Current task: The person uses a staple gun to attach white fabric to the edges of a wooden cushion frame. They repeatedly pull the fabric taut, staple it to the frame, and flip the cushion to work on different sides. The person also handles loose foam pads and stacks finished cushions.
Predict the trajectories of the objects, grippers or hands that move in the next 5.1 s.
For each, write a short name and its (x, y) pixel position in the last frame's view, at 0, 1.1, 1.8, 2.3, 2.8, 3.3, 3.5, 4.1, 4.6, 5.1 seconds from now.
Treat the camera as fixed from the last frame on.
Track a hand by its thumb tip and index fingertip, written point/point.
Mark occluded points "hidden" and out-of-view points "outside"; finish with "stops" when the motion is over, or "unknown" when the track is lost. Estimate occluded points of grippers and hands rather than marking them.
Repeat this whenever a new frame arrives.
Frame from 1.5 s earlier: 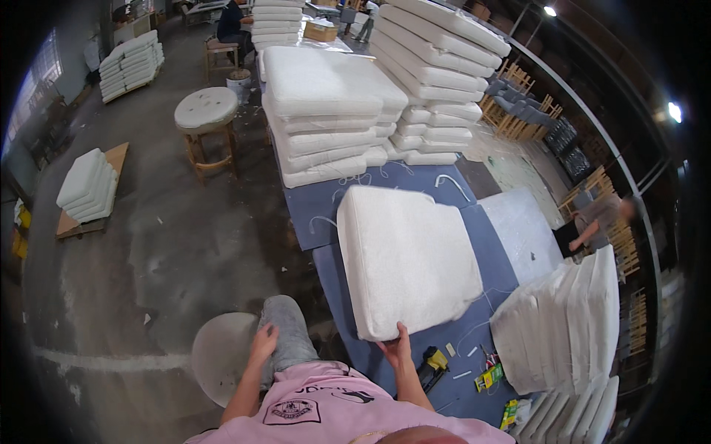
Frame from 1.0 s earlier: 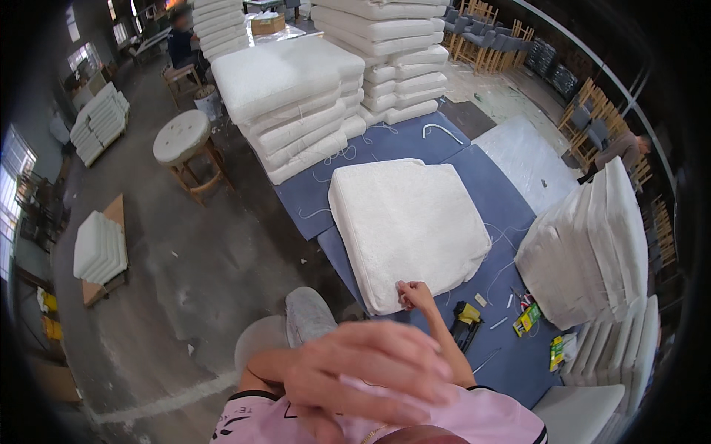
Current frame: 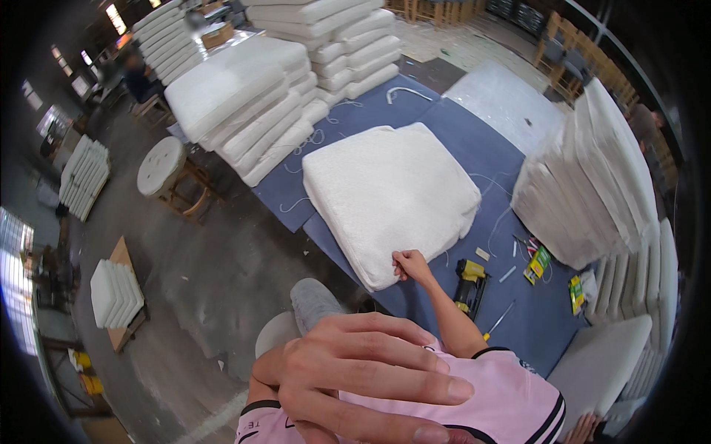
left hand: outside/(416, 431) (312, 412)/(439, 420) (322, 435)/outside (328, 433)/(421, 440) outside/(424, 441) (318, 443)/outside (323, 437)/outside (330, 429)/(435, 440) (332, 437)/(429, 432) outside/(423, 441)

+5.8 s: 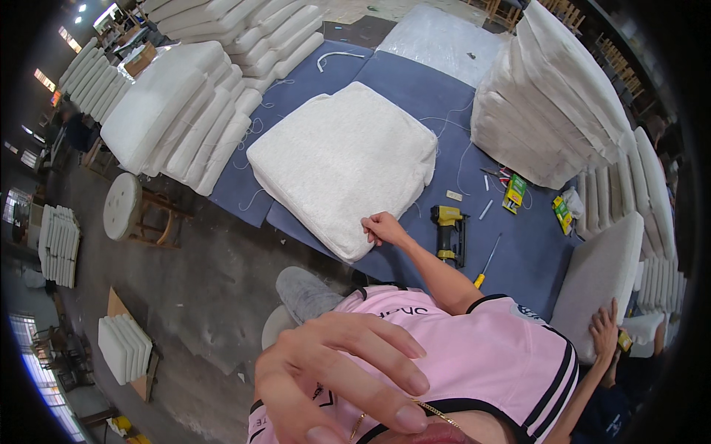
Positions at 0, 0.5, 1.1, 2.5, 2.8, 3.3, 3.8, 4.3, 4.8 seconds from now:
left hand: outside/(340, 436) outside outside outside outside/(370, 442) (394, 257)/(398, 221) (371, 236)/(379, 223) (333, 229)/(339, 219) (322, 220)/(327, 214)
right hand: (363, 221)/(367, 233) (363, 220)/(367, 233) (363, 220)/(368, 233) (363, 220)/(368, 233) (364, 220)/(369, 233) (376, 217)/(380, 226) (376, 208)/(384, 219) (371, 204)/(381, 215) (348, 191)/(350, 190)

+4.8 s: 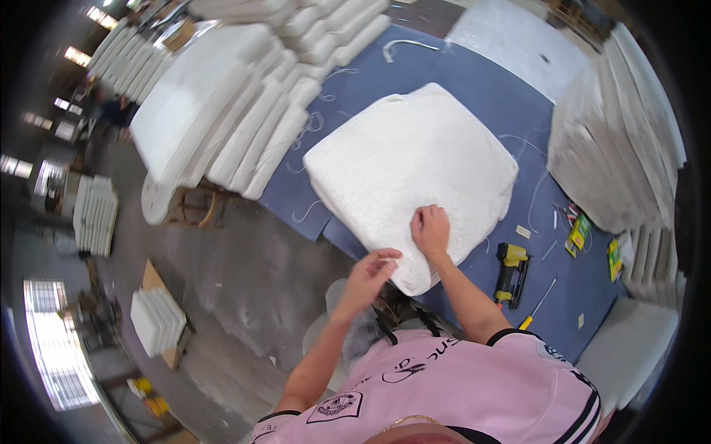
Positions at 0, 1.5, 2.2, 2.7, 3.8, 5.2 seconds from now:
white fabric-covered seat cushion with wooden frame: (409, 181) (401, 178) (403, 201) (409, 197) stops
left hand: (392, 263)/(397, 253) (309, 143)/(299, 145) (297, 184)/(294, 186) (339, 288)/(336, 284) (354, 343)/(372, 301) (363, 228)/(362, 212)
right hand: (418, 216)/(420, 215) (410, 220)/(411, 215) (437, 285)/(444, 273) (454, 298)/(457, 290) (456, 296)/(459, 291) (447, 296)/(453, 290)

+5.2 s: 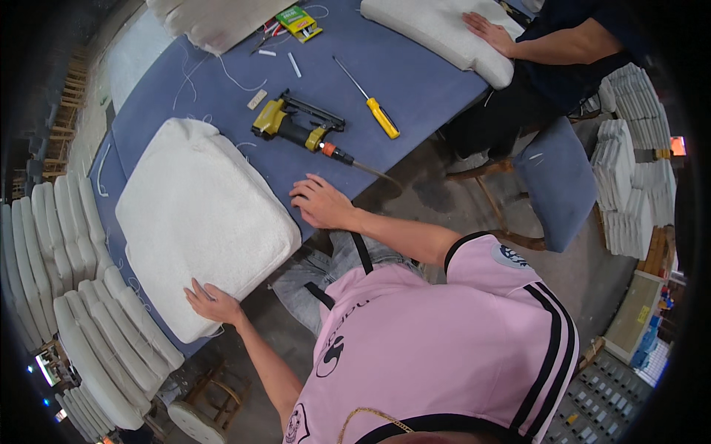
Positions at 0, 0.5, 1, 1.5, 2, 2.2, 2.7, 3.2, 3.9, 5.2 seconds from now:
right hand: (304, 212)/(297, 204) (302, 212)/(297, 205) (303, 210)/(299, 204) (306, 207)/(300, 203) (306, 206)/(300, 202) (306, 208)/(300, 203) (306, 207)/(300, 202) (314, 211)/(307, 206) (286, 192)/(284, 185) (255, 194)/(264, 176)

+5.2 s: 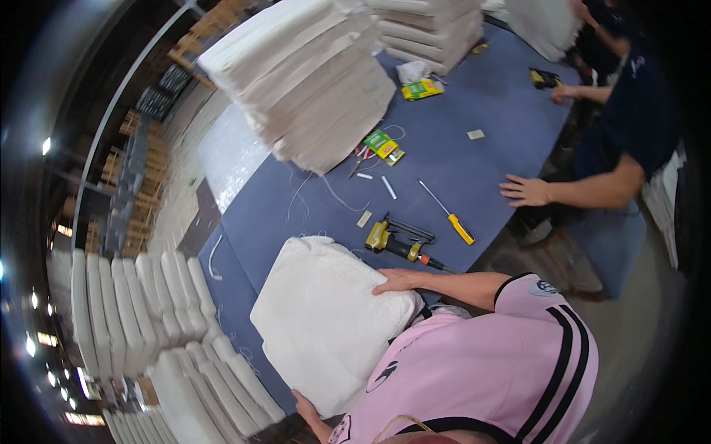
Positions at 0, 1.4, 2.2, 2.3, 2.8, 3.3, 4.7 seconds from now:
white fabric-covered seat cushion with wooden frame: (330, 320) (240, 337) (259, 288) (254, 305) (258, 299) stops
left hand: (291, 389)/(303, 395) (149, 322)/(140, 311) (200, 200)/(189, 205) (169, 240)/(164, 244) (183, 227)/(173, 229) (202, 229)/(180, 220) (231, 342)/(199, 333)
right hand: (372, 294)/(375, 277) (422, 271)/(421, 270) (489, 214)/(492, 211) (487, 211)/(490, 208) (485, 207)/(488, 204) (477, 216)/(480, 212) (463, 224)/(477, 215)

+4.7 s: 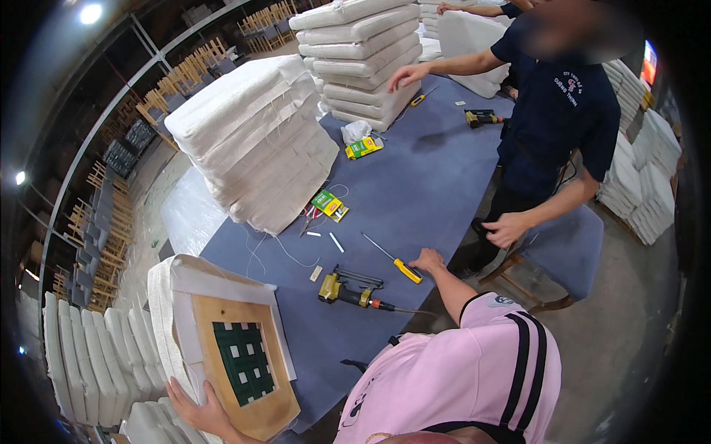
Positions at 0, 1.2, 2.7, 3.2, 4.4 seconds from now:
white fabric-covered seat cushion with wooden frame: (226, 346) (220, 352) (224, 355) (222, 356) (213, 339)
left hand: (201, 389)/(170, 379) (209, 385)/(176, 377) (208, 386)/(176, 378) (211, 386)/(180, 380) (224, 354)/(186, 367)
right hand: (409, 266)/(422, 256) (414, 262)/(426, 253) (413, 261)/(427, 251) (414, 258)/(424, 249) (198, 300)/(207, 297)

